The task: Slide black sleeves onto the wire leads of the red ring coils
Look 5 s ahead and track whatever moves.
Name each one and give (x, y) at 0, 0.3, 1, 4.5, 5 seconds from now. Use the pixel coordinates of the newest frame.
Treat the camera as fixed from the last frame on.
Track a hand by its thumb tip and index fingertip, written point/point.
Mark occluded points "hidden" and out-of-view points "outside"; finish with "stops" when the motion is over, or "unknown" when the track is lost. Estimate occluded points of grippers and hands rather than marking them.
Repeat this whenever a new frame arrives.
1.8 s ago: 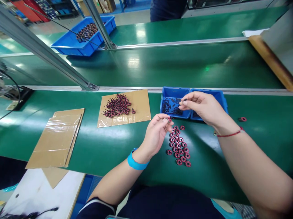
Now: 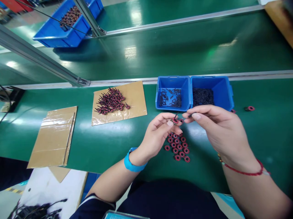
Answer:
red ring coil: (167, 148) (167, 148) (167, 148) (157, 138) (157, 109)
left hand: (174, 121)/(176, 118) (174, 121)/(176, 118) (175, 122)/(169, 117) (163, 141)/(160, 136) (161, 111)/(156, 102)

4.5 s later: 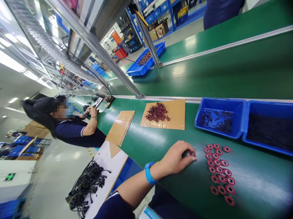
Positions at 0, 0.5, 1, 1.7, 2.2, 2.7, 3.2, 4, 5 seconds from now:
red ring coil: (191, 153) (196, 123) (199, 127) (208, 140) (210, 145) (212, 151) (212, 153) (212, 146) (213, 147)
short black sleeve: hidden hidden hidden hidden hidden hidden hidden (260, 121) (232, 143)
left hand: (199, 160)/(196, 154) (199, 125)/(196, 118) (200, 127)/(199, 123) (208, 140)/(211, 138) (207, 139)/(217, 144) (211, 141)/(214, 152) (211, 143)/(216, 154) (212, 142)/(217, 145) (213, 143)/(222, 147)

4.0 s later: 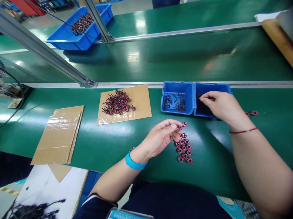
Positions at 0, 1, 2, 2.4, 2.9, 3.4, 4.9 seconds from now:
short black sleeve: (199, 99) (193, 121) (188, 125) (187, 127) (185, 123) (184, 123) (182, 123)
right hand: (202, 99)/(200, 101) (196, 120)/(197, 120) (189, 122)/(190, 123) (187, 122)/(189, 125) (189, 124)/(187, 119) (186, 125)/(184, 124) (184, 126)/(184, 129)

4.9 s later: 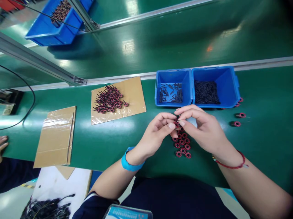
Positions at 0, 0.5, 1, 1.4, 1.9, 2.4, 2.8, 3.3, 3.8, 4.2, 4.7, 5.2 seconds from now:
red ring coil: (177, 125) (174, 122) (172, 120) (175, 123) (175, 129) (172, 129) (172, 128) (172, 130) (173, 128) (171, 128) (170, 125) (166, 123)
left hand: (176, 124)/(176, 119) (171, 120)/(173, 119) (173, 122)/(168, 118) (172, 120)/(175, 121) (175, 121)/(180, 130) (171, 120)/(175, 131) (172, 122)/(176, 126) (174, 124)/(177, 127) (174, 124)/(177, 127) (171, 123)/(174, 125) (170, 121)/(172, 122) (166, 117)/(168, 118)
right hand: (179, 121)/(179, 124) (188, 113)/(188, 117) (173, 123)/(174, 125) (188, 114)/(187, 112) (181, 120)/(181, 125) (177, 124)/(176, 128) (172, 94)/(171, 96) (164, 95)/(168, 94) (166, 96)/(169, 91) (166, 97)/(168, 92) (160, 97)/(162, 91) (170, 86)/(171, 88)

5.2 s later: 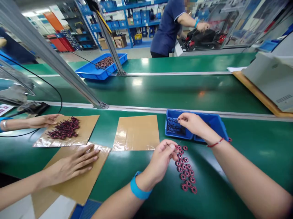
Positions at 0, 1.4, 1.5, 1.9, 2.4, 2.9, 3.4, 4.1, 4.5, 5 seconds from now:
red ring coil: (176, 150) (185, 157) (185, 157) (185, 157) (185, 155) (183, 154) (182, 151) stops
short black sleeve: (179, 119) (192, 152) (193, 151) (191, 153) (194, 149) (194, 151) (193, 150) (192, 148) (191, 150) (191, 150)
left hand: (177, 144)/(177, 146) (184, 152)/(185, 156) (183, 152)/(185, 156) (184, 152)/(186, 155) (183, 151)/(184, 153) (182, 150)/(183, 151) (180, 148)/(182, 149) (180, 148)/(182, 145) (181, 150)/(180, 146) (181, 150)/(180, 146)
right hand: (177, 121)/(177, 122) (193, 149)/(191, 149) (193, 148)/(191, 148) (192, 150)/(189, 150) (197, 146)/(195, 146) (197, 152)/(194, 149) (196, 150)/(193, 147) (194, 149)/(192, 145) (193, 153)/(192, 148) (195, 153)/(192, 149)

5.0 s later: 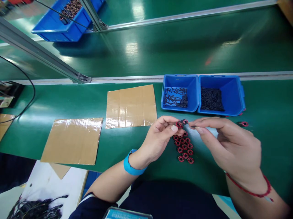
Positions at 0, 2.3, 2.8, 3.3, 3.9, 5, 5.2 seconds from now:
red ring coil: (179, 126) (134, 100) (127, 105) (125, 103) stops
red ring coil: hidden hidden hidden (169, 130) (173, 126) (189, 137) (190, 137)
short black sleeve: hidden hidden hidden hidden (203, 114) (201, 128) (202, 129)
left hand: (179, 126)/(177, 122) (141, 101)/(140, 96) (131, 108)/(126, 102) (158, 140)/(159, 133) (172, 129)/(173, 126) (190, 137)/(190, 134) (190, 138)/(190, 134)

